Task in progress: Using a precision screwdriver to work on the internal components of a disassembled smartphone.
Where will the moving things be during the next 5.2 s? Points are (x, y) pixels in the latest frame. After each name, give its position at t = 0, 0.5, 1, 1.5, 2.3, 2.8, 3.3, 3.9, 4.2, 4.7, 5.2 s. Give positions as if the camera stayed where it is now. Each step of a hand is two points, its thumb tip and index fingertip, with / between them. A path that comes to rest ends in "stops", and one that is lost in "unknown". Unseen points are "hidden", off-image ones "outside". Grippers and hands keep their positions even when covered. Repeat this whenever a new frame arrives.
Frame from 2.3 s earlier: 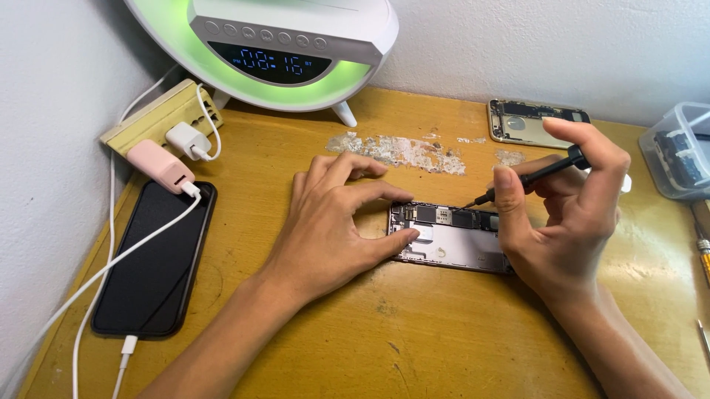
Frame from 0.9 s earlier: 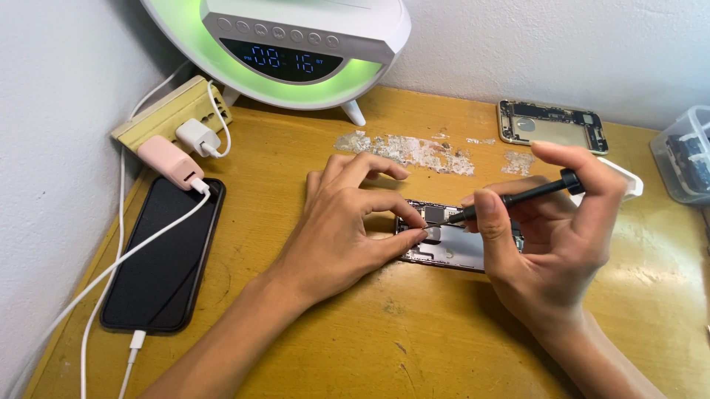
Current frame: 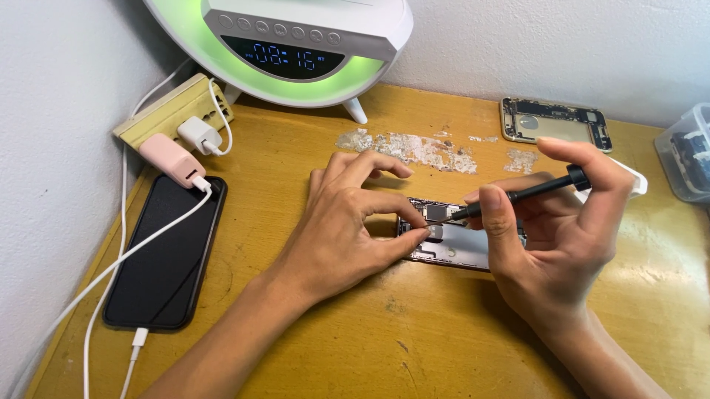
black precision screwdriver: (517, 196) (516, 197) (504, 201) (502, 203) (503, 204) (504, 203) (504, 203) (536, 186) stops
left hand: (427, 240)/(423, 232) (427, 237)/(424, 229) (413, 245)/(414, 241) (413, 243)/(415, 237) (413, 245)/(413, 238) (413, 243)/(412, 238) (415, 246)/(418, 233) (426, 250)/(425, 205) stops
right hand: (485, 188)/(545, 150) (484, 188)/(542, 152) (475, 195)/(529, 156) (471, 199)/(526, 157) (474, 197)/(526, 161) (475, 197)/(528, 159) (475, 197)/(529, 157) (511, 171)/(562, 144) (510, 170)/(558, 144) (508, 170)/(551, 144) (507, 169)/(552, 146)

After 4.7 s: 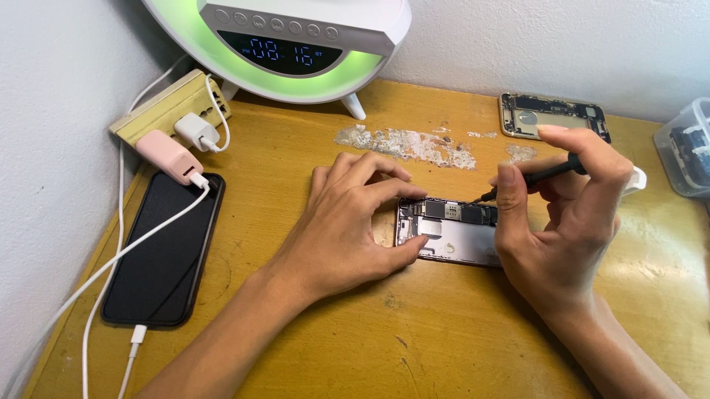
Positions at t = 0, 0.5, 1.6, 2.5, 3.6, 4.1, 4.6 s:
black precision screwdriver: (531, 180) (530, 178) (514, 174) (519, 173) (544, 160) (508, 165) (510, 161)
left hand: (424, 245)/(426, 199) (424, 246)/(426, 199) (424, 246)/(427, 197) (424, 245)/(426, 199) (422, 242)/(423, 193) (385, 201)/(388, 157) (386, 207)/(397, 167)
right hand: (507, 164)/(551, 137) (506, 163)/(551, 139) (482, 164)/(526, 125) (496, 163)/(527, 131) (499, 158)/(578, 136) (484, 157)/(525, 137) (488, 156)/(533, 142)

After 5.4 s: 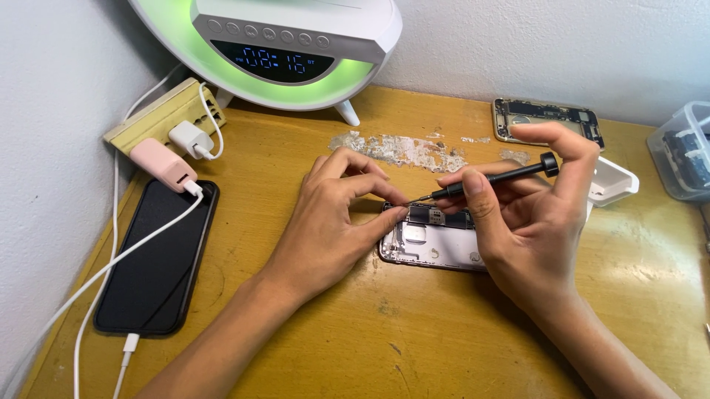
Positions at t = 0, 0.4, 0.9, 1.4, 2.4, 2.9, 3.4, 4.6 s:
black precision screwdriver: (490, 182) (489, 182) (526, 174) (538, 181) (516, 185) (517, 183) (517, 184) (499, 165)
right hand: (462, 177)/(514, 142) (463, 176)/(513, 142) (503, 162)/(563, 135) (520, 162)/(563, 137) (484, 169)/(530, 140) (498, 175)/(535, 136) (496, 167)/(532, 146) (480, 167)/(518, 143)

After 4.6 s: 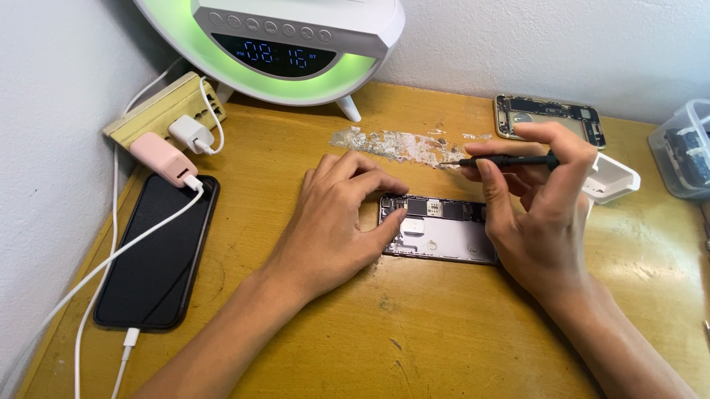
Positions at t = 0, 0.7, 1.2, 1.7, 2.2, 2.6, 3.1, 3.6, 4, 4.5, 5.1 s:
black precision screwdriver: (501, 161) (504, 163) (494, 180) (491, 181) (489, 182) (495, 182) (546, 175) (546, 171) (544, 174) (526, 176) (520, 171)
right hand: (482, 163)/(521, 139) (488, 163)/(526, 143) (474, 174)/(521, 153) (471, 176)/(515, 155) (466, 178)/(512, 151) (472, 176)/(528, 140) (527, 155)/(578, 126) (525, 154)/(574, 123) (522, 155)/(568, 127) (504, 164)/(536, 140) (489, 160)/(527, 135)

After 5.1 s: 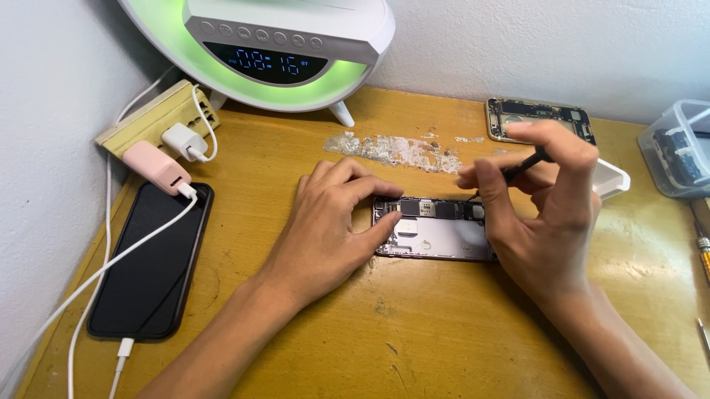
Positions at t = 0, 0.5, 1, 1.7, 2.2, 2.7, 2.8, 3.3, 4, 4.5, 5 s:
black precision screwdriver: (511, 173) (510, 165) (506, 166) (515, 173) (499, 163) (496, 164) (501, 165) (513, 181) (486, 198) (480, 199) (543, 181)
left hand: (401, 219)/(402, 197) (401, 217)/(402, 195) (401, 218)/(403, 196) (399, 215)/(402, 194) (395, 214)/(399, 196) (395, 214)/(399, 196) (395, 213)/(399, 196) (411, 229)/(410, 205) (410, 234)/(406, 227) (411, 237)/(408, 222) (406, 227)/(410, 202)
right hand: (481, 163)/(517, 137) (488, 162)/(513, 122) (480, 162)/(508, 122) (487, 166)/(533, 124) (479, 166)/(523, 150) (477, 169)/(519, 153) (481, 169)/(526, 150) (485, 173)/(538, 144) (462, 196)/(505, 162) (455, 198)/(501, 161) (529, 163)/(572, 136)

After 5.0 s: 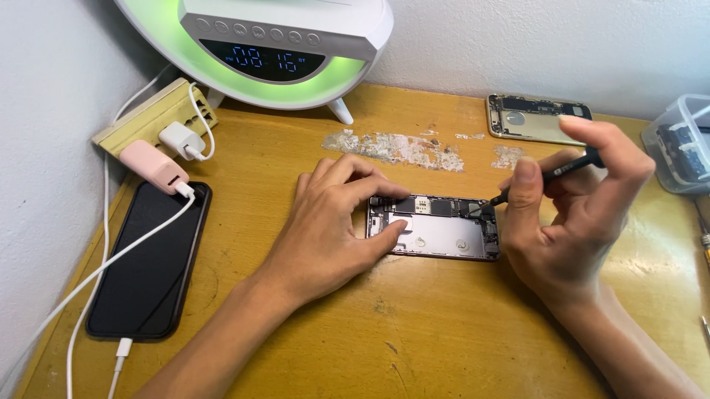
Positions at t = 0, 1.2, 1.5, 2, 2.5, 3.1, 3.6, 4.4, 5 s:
black precision screwdriver: (544, 178) (515, 185) (514, 183) (544, 182) (535, 165) (492, 160) (496, 166) (475, 189) (477, 190)
left hand: (405, 226)/(409, 201) (401, 223)/(407, 200) (400, 223)/(407, 200) (404, 221)/(407, 200) (402, 221)/(407, 200) (402, 220)/(407, 199) (404, 216)/(404, 191) (405, 220)/(403, 210) (404, 220)/(400, 212)
right hand: (529, 160)/(573, 132) (487, 171)/(520, 149) (499, 170)/(525, 137) (486, 162)/(535, 123) (505, 145)/(551, 123) (487, 157)/(514, 125) (492, 158)/(537, 117) (471, 183)/(504, 134) (471, 184)/(503, 137)

